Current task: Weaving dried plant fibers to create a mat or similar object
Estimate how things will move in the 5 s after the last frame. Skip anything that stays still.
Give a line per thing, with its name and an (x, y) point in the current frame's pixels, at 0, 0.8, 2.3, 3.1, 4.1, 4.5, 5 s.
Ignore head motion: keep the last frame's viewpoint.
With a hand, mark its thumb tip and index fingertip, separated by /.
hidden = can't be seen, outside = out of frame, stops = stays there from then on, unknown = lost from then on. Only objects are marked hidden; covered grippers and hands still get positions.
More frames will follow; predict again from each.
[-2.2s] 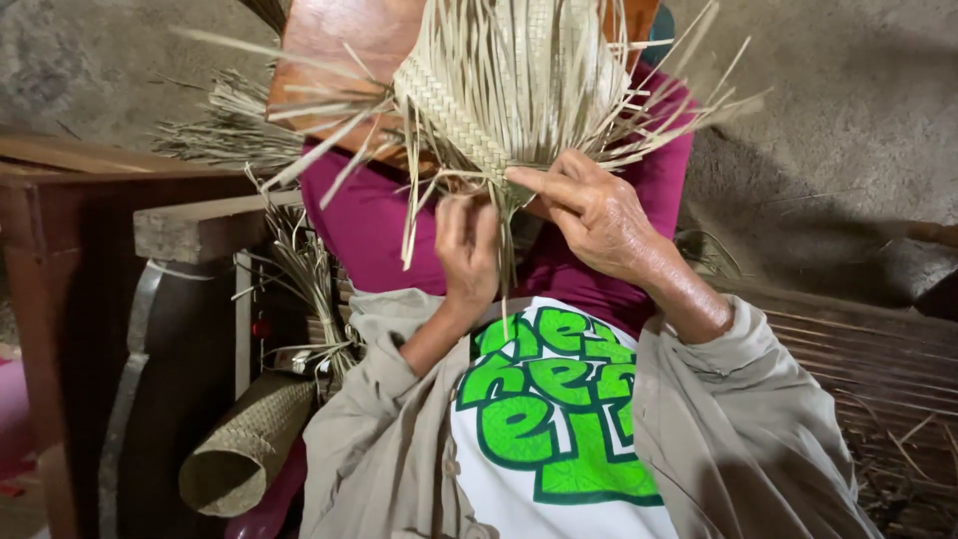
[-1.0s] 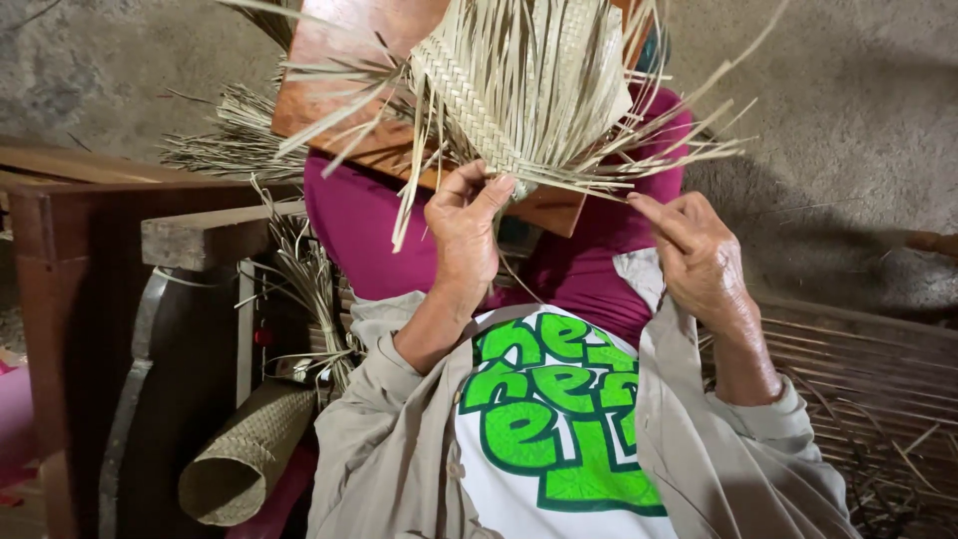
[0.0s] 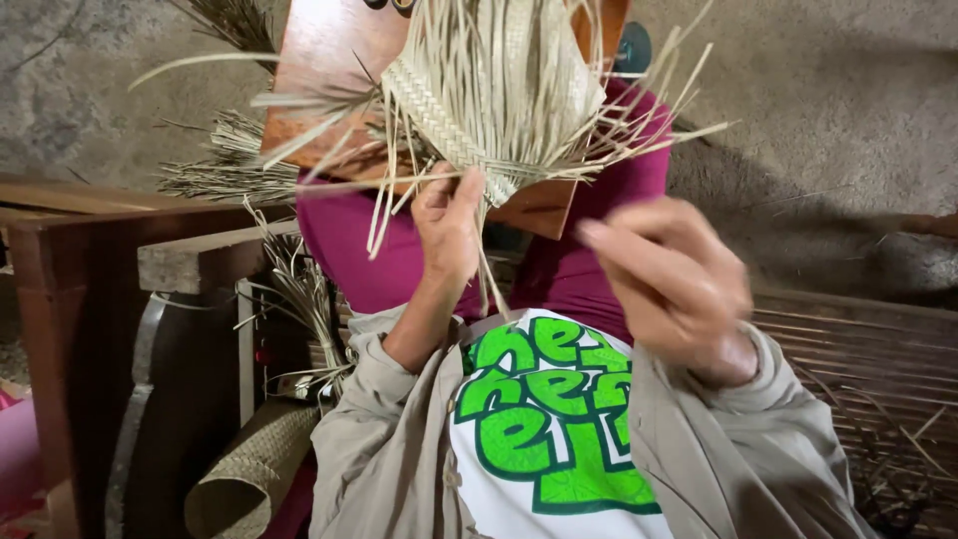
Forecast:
partly woven straw piece: (493, 93) (485, 97) (494, 109) (497, 109) (483, 107) stops
left hand: (479, 171)/(478, 174) (466, 174)/(455, 165) (476, 249)/(472, 249) (495, 201)/(487, 194) (472, 195)/(461, 183) (481, 215)/(468, 204) (489, 186)/(476, 185)
right hand: (597, 244)/(591, 227) (524, 193)/(499, 184) (519, 203)/(514, 196) (522, 205)/(517, 199) (532, 210)/(498, 189) (528, 208)/(487, 183) (582, 215)/(543, 192)

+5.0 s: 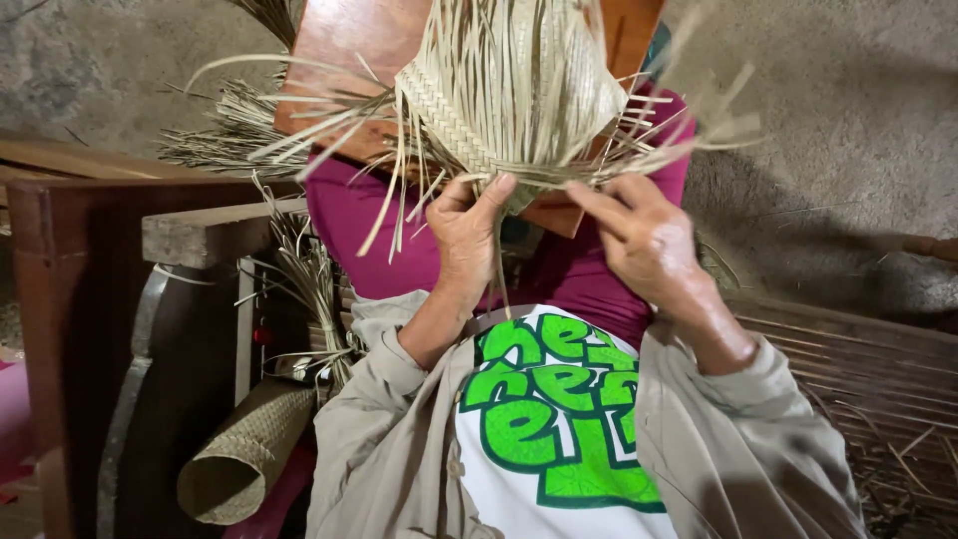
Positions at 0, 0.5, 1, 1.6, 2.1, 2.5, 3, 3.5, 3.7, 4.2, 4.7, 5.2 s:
partly woven straw piece: (510, 93) (514, 91) (520, 94) (524, 96) (529, 100) (535, 102) stops
left hand: (513, 181)/(500, 179) (516, 176)/(502, 177) (487, 173)/(498, 187) (493, 176)/(504, 195) (509, 180)/(517, 198) (501, 184)/(515, 203) (517, 220)/(533, 195) (514, 214)/(513, 214) (512, 205)/(512, 195) (506, 205)/(508, 197) (507, 203)/(507, 193) (519, 203)/(513, 202)
right hand: (605, 218)/(569, 191) (666, 211)/(661, 181) (568, 203)/(543, 185) (559, 206)/(535, 195) (550, 208)/(531, 198) (541, 210)/(537, 205) (550, 203)/(550, 196) (544, 206)/(546, 197) (548, 206)/(550, 198) (550, 206)/(554, 196) (551, 204)/(552, 197) (553, 208)/(535, 199)

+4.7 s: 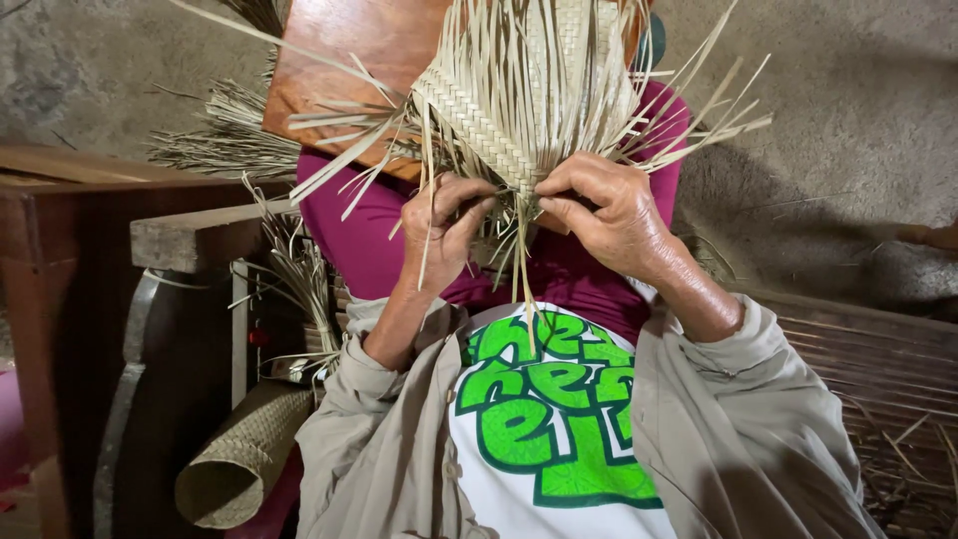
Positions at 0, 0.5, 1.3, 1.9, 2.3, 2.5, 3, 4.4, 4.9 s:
partly woven straw piece: (524, 97) (523, 98) (504, 92) (508, 89) (504, 88) (502, 89) (514, 87) (516, 88) (530, 77)
left hand: (496, 198)/(496, 187) (509, 198)/(502, 197) (489, 228)/(469, 182) (503, 233)/(487, 197) (477, 212)/(480, 194) (498, 197)/(493, 186) (513, 184)/(497, 178) (502, 183)/(489, 187) (506, 172)/(489, 162)
right hand: (540, 198)/(540, 191) (542, 202)/(524, 193) (551, 205)/(503, 176) (551, 202)/(505, 173) (542, 198)/(502, 170) (538, 198)/(498, 173) (634, 216)/(602, 188) (628, 223)/(598, 196) (632, 233)/(603, 205)

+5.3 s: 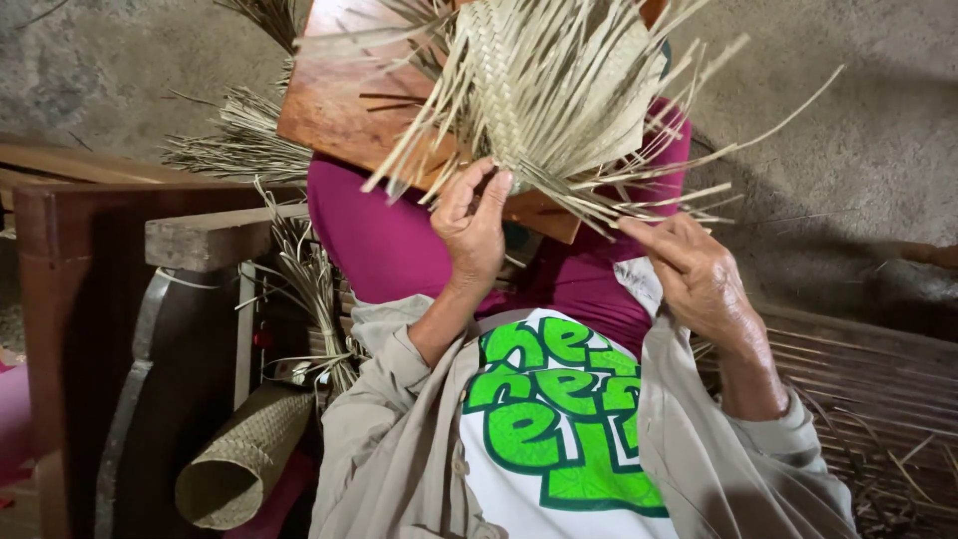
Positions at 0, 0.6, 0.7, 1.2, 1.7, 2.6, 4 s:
partly woven straw piece: (551, 90) (558, 96) (559, 95) (547, 99) (541, 99) (549, 109) (544, 113)
left hand: (507, 177)/(491, 164) (528, 187)/(521, 179) (543, 192)/(518, 182) (507, 172)/(500, 199) (513, 172)/(507, 163) (535, 176)/(522, 173) (444, 244)/(471, 225)
right hand: (651, 250)/(621, 223) (692, 267)/(679, 237) (682, 272)/(665, 243) (610, 237)/(590, 217) (573, 217)/(544, 195) (564, 214)/(547, 202) (552, 210)/(554, 208)

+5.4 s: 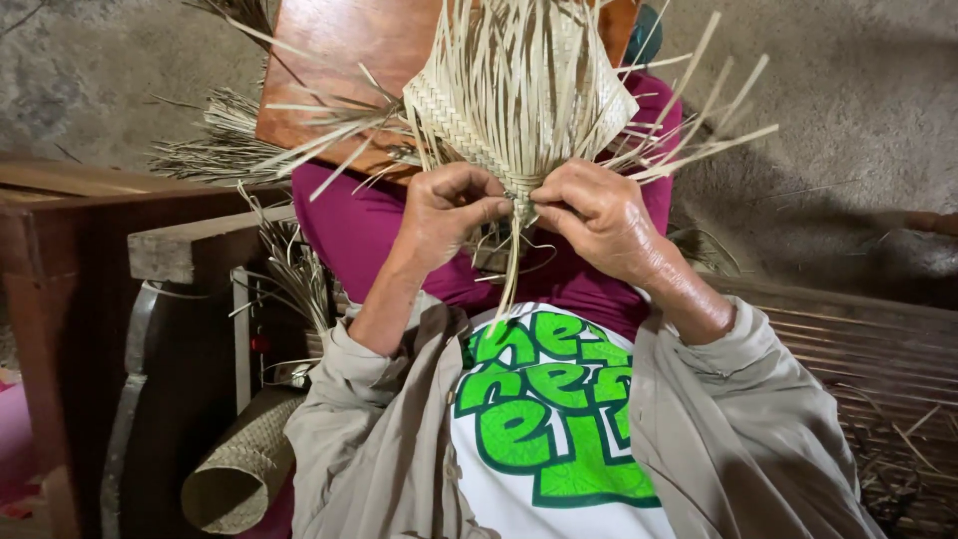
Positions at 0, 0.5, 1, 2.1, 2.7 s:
partly woven straw piece: (519, 102) (520, 102) (520, 98) (491, 90) (489, 90)
left hand: (513, 207)/(503, 195) (519, 205)/(507, 194) (517, 197)/(499, 175) (502, 177)/(486, 189) (489, 177)/(473, 175)
right hand: (531, 205)/(532, 199) (535, 204)/(534, 200) (540, 197)/(524, 189) (577, 213)/(539, 184) (680, 192)/(688, 174)

